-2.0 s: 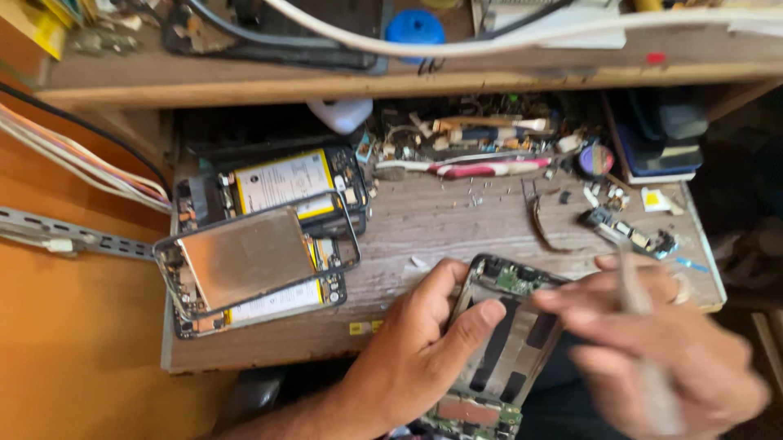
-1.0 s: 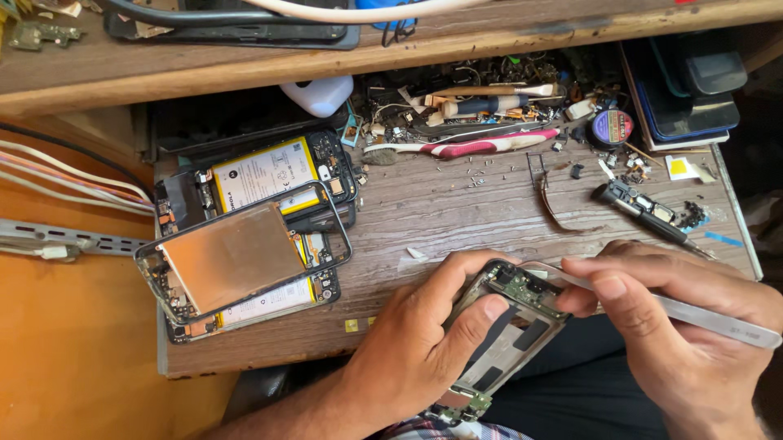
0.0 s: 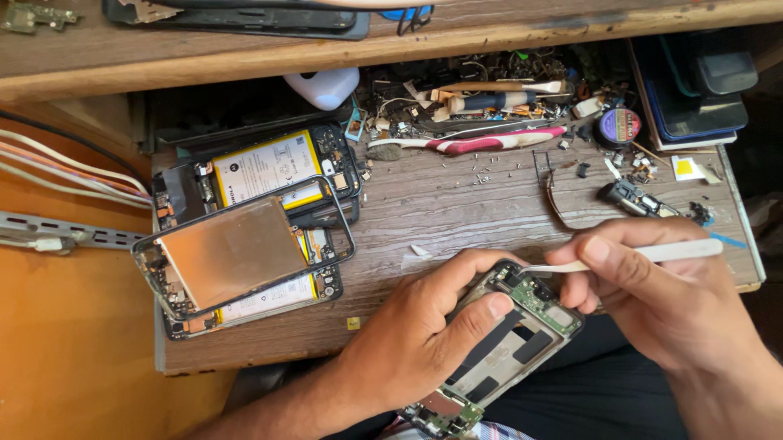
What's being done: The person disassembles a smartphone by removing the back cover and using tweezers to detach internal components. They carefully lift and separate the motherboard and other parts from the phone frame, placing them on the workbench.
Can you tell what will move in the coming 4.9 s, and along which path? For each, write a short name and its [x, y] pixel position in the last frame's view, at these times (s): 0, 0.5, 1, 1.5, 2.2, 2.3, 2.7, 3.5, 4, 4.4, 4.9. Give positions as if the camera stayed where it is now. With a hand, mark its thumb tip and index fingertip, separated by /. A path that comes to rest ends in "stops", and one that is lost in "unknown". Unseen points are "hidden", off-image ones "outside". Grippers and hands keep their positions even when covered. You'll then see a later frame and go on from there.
gray smartphone frame: [495, 346] [493, 345] [491, 340] [491, 337] [482, 329] [482, 329] [481, 329] [483, 331] [479, 325] stops
metal tweezers: [626, 257] [608, 248] [641, 271] [647, 298] [599, 300] [600, 303] [630, 266] [752, 238] [755, 301] outside [717, 277]
small green charging board: [533, 297] [532, 295] [527, 285] [519, 279] [503, 258] [502, 258] [507, 259] [616, 226] [610, 257] stops
green motherboard with copper shield: [443, 409] [443, 408] [448, 402] [448, 401] [451, 397] [452, 396] [451, 397] [450, 398] [453, 391] [459, 387] [460, 388]
left hand: [506, 302]/[510, 266] [505, 300]/[511, 265] [501, 297]/[506, 255] [499, 294]/[505, 251] [489, 277]/[488, 246] [489, 277]/[487, 246] [487, 277]/[486, 245] [482, 276]/[483, 248] [476, 271]/[481, 239] stops
right hand: [602, 248]/[567, 249] [593, 234]/[557, 246] [584, 253]/[560, 250] [579, 273]/[558, 264] [533, 289]/[548, 262] [531, 287]/[552, 271] [544, 279]/[576, 243] [650, 243]/[703, 208] [657, 287]/[683, 290] [685, 269]/[733, 274] [632, 278]/[669, 265]

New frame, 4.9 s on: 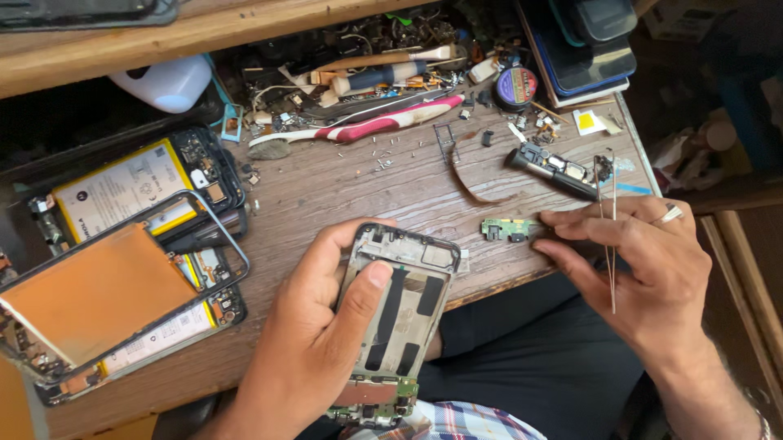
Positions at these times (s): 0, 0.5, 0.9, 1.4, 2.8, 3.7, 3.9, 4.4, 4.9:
gray smartphone frame: [394, 323] [395, 326] [393, 323] [387, 313] [382, 323] [448, 266] [426, 266] [406, 267] [295, 197]
metal tweezers: [609, 235] [614, 232] [595, 264] [381, 417] [510, 259] [572, 219] [549, 217] [553, 212] [373, 267]
small green charging board: [514, 230] [535, 214] [522, 210] stops
green motherboard with copper shield: [372, 397] [355, 407] [350, 412] [354, 409] [427, 215] stops
left hand: [381, 268]/[387, 233] [382, 273]/[386, 238] [380, 275]/[387, 232] [372, 268]/[372, 218] [360, 262]/[369, 218] [396, 319]/[397, 233] [373, 288]/[400, 232] [370, 281]/[403, 225] [275, 250]/[254, 176]
right hand: [540, 247]/[567, 230] [573, 227]/[589, 227] [550, 268]/[571, 258] [399, 415]/[403, 392] [496, 249]/[504, 243] [546, 201]/[565, 192] [522, 206]/[540, 182] [513, 212]/[538, 175] [437, 301]/[415, 283]

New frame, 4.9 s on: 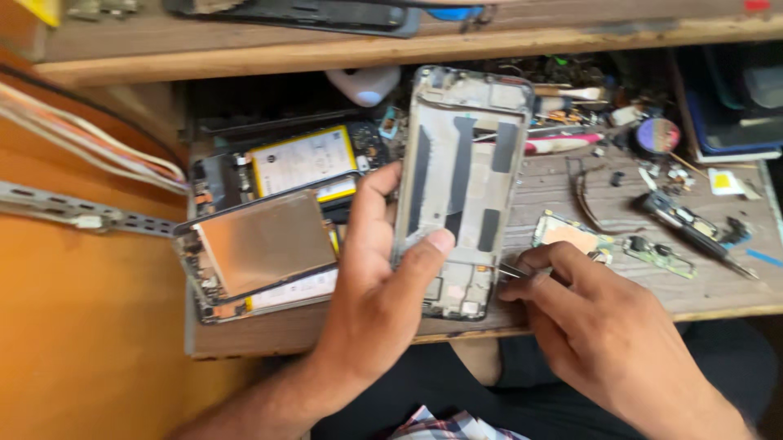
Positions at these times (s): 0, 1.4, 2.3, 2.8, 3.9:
gray smartphone frame: [462, 193] [467, 170] [603, 423] outside outside
metal tweezers: [514, 273] [525, 286] [525, 286] hidden hidden
thin flat metal blade: hidden [556, 284] outside outside outside
left hand: [440, 234]/[424, 168] [457, 256]/[419, 148] outside/[550, 348] outside outside
right hand: [536, 325]/[519, 301] [578, 309]/[584, 289] [750, 381]/[754, 376] outside outside

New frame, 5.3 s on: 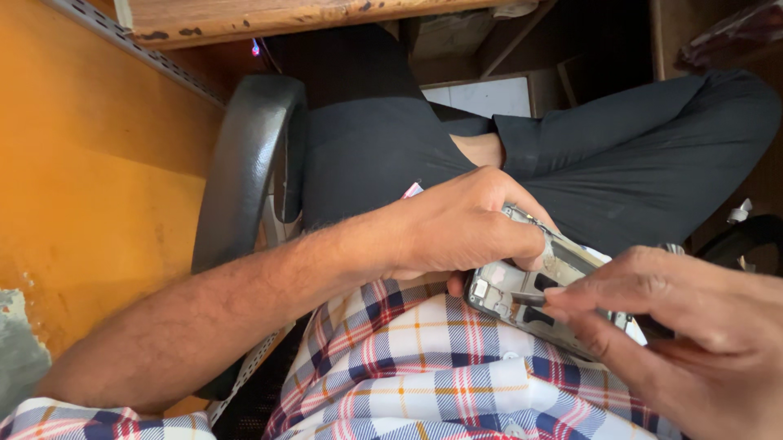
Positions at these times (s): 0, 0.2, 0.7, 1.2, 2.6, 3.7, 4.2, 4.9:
gray smartphone frame: [553, 284] [555, 285] [555, 291] [553, 283] [553, 285] [549, 297] [552, 292] [535, 281]
left hand: [536, 255]/[557, 264] [536, 258]/[556, 264] [539, 257]/[557, 259] [533, 259]/[553, 256] [536, 249]/[556, 259] [533, 252]/[556, 265] [534, 245]/[559, 256] [528, 232]/[517, 268]
right hand: [565, 313]/[558, 293] [568, 302]/[558, 289] [564, 299]/[562, 285] [562, 317]/[559, 291] [566, 301]/[554, 283] [547, 289]/[536, 275] [552, 294]/[535, 279] [522, 306]/[534, 256]

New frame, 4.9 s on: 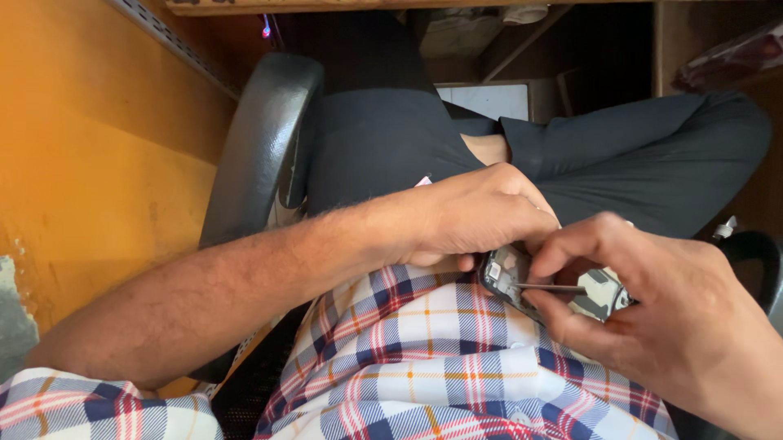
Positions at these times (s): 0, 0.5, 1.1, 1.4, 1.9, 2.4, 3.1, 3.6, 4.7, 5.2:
thin flat metal blade: [551, 287] [550, 292] [555, 291] [557, 292] [602, 269] [548, 290] [532, 291] [557, 298] [567, 302] [565, 323]
left hand: [549, 233]/[535, 268] [551, 236]/[524, 265] [546, 237]/[509, 259] [548, 237]/[516, 259] [550, 248]/[560, 264] [554, 249]/[565, 260] [553, 241]/[560, 260] [556, 242]/[557, 270] [547, 244]/[554, 268] [544, 248]/[547, 268]
right hand: [536, 305]/[553, 257] [541, 310]/[594, 246] [542, 318]/[562, 277] [543, 321]/[556, 286] [588, 286]/[569, 261] [566, 299]/[559, 278] [547, 306]/[534, 276] [549, 308]/[596, 254] [553, 319]/[608, 264] [554, 339]/[601, 292]

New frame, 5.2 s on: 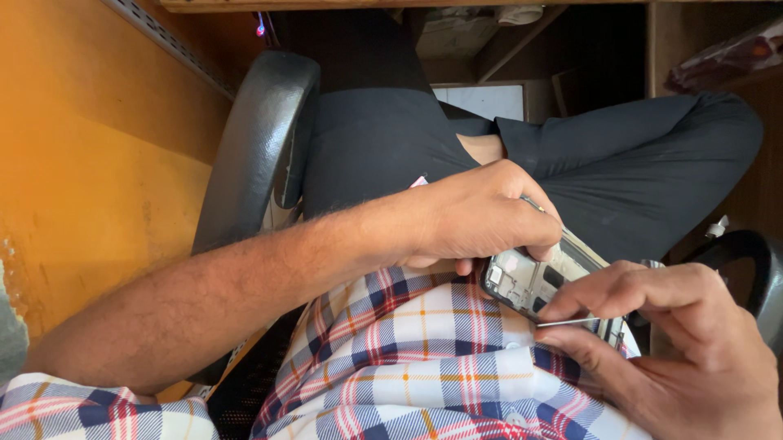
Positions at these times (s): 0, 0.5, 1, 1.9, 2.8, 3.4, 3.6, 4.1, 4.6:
gray smartphone frame: [557, 281] [559, 265] [552, 259] [583, 204] [570, 304] [561, 311] [560, 308] [554, 286] [579, 268]
thin flat metal blade: [568, 321] [742, 260] [643, 246] [622, 242] [643, 332] [602, 336] [598, 335] [618, 335] [573, 324]
left hand: [545, 245]/[548, 265] [546, 235]/[564, 231] [524, 214]/[551, 218] [602, 236]/[616, 203] [570, 342]/[617, 275] [562, 349]/[602, 271] [551, 348]/[590, 274] [569, 340]/[559, 211] [570, 375]/[570, 163]
right hand: [557, 338]/[605, 289] [709, 261]/[719, 249] [628, 249]/[621, 243] [624, 241]/[609, 232] [661, 340]/[679, 317] [620, 368]/[636, 335] [622, 372]/[632, 334] [610, 359]/[653, 335] [591, 371]/[595, 342]

